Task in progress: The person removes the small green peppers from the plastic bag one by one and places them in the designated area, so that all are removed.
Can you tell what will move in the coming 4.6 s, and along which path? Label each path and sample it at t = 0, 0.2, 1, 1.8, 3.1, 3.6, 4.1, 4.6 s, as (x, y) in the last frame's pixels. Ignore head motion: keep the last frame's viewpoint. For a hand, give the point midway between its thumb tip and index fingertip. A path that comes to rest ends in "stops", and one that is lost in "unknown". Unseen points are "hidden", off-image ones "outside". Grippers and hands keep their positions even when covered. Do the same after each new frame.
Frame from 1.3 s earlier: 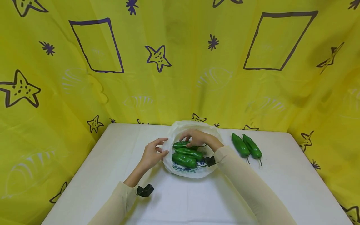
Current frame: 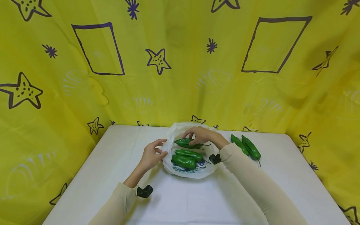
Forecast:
small green pepper: (188, 144) (189, 142) (191, 130) (194, 126) (234, 127) (248, 130) (258, 135) (264, 139)
right hand: (189, 142) (189, 141) (193, 129) (197, 124) (238, 125) (251, 128) (263, 132) (268, 137)

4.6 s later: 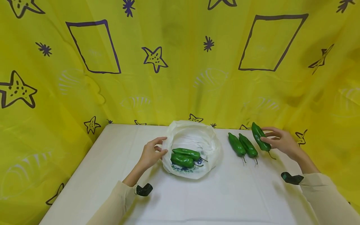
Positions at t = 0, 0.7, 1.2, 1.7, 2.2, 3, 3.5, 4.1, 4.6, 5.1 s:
small green pepper: (260, 137) (262, 145) (260, 147) stops
right hand: (265, 135) (266, 142) (263, 144) (262, 145) (262, 145) (263, 146) (262, 143) (256, 131) (247, 127) (238, 124)

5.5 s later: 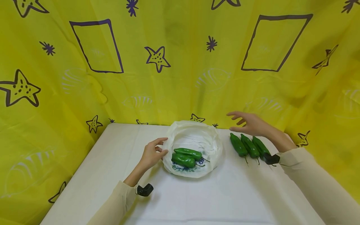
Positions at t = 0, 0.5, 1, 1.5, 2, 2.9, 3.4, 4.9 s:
right hand: (232, 123) (219, 124) (206, 129) (196, 134) (189, 138) (185, 148) (187, 152) (188, 146)

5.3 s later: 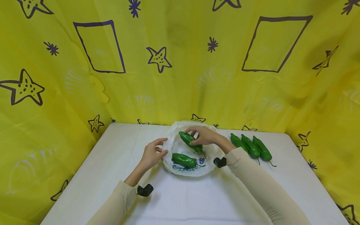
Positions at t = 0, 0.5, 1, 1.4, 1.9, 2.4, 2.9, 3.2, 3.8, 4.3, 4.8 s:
small green pepper: (191, 142) (193, 137) (195, 135) (199, 135) (206, 139) (217, 146) (226, 152) (231, 157) (240, 166) (241, 171) (242, 173)
right hand: (190, 139) (193, 134) (196, 132) (201, 131) (209, 136) (220, 143) (230, 148) (236, 153) (244, 162) (245, 165) (245, 167)

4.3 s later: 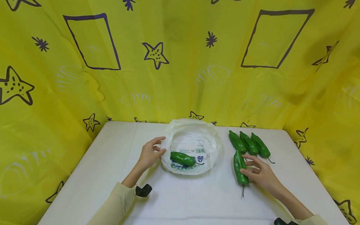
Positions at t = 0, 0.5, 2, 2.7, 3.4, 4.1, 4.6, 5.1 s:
small green pepper: (240, 169) (242, 170) (243, 173) (242, 174) (244, 178) stops
right hand: (244, 163) (244, 165) (243, 166) (244, 168) (245, 162) (242, 150) (236, 148) (224, 145)

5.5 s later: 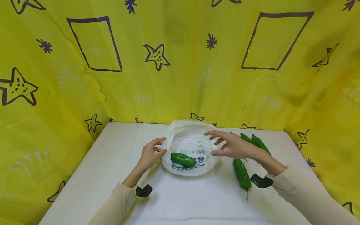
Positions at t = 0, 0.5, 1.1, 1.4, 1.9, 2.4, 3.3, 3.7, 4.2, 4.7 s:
small green pepper: (183, 160) (183, 160) (183, 160) (183, 160) (183, 160) (183, 160) (184, 159) (186, 152) (188, 141) (187, 132)
right hand: (211, 145) (198, 143) (187, 145) (183, 147) (182, 156) (182, 158) (182, 157) (186, 151) (188, 140) (189, 130)

